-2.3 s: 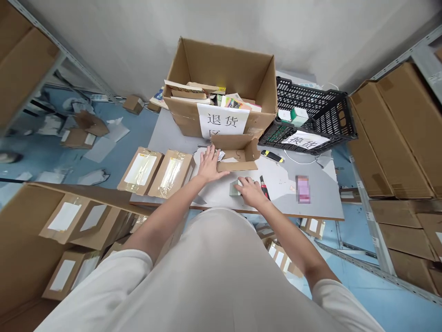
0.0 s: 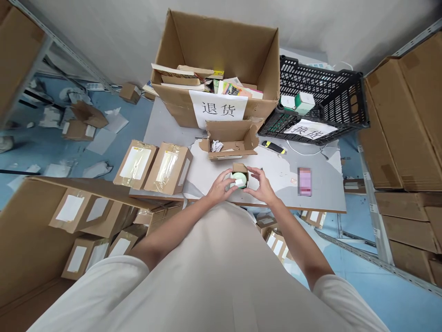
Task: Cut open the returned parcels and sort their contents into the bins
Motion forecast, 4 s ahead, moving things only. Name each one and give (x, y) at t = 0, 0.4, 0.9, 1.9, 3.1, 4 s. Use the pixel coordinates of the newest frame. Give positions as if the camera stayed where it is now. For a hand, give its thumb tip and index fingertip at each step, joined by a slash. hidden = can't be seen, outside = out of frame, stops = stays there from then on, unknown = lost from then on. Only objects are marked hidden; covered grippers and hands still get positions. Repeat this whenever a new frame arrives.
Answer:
green and white product box: (240, 177) (239, 181) (236, 177) (232, 182) (235, 182) (235, 187)
left hand: (236, 188)/(237, 182) (243, 193)/(241, 176) (236, 181)/(230, 163) (226, 186)/(224, 172) (237, 190)/(236, 173) (234, 196)/(238, 178)
right hand: (243, 190)/(249, 167) (237, 189)/(237, 179) (247, 190)/(261, 174) (234, 194)/(230, 177) (245, 175)/(237, 172) (240, 191)/(233, 186)

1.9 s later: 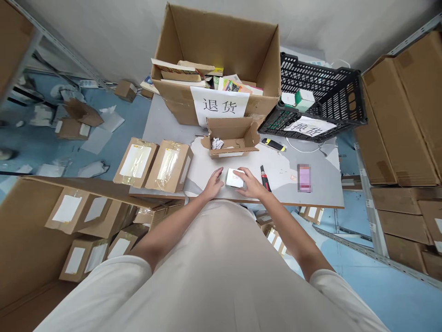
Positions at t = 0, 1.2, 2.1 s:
left hand: (228, 183)/(225, 170) (240, 187)/(238, 170) (237, 193)/(241, 175)
right hand: (236, 191)/(233, 174) (247, 172)/(239, 169) (243, 188)/(236, 182)

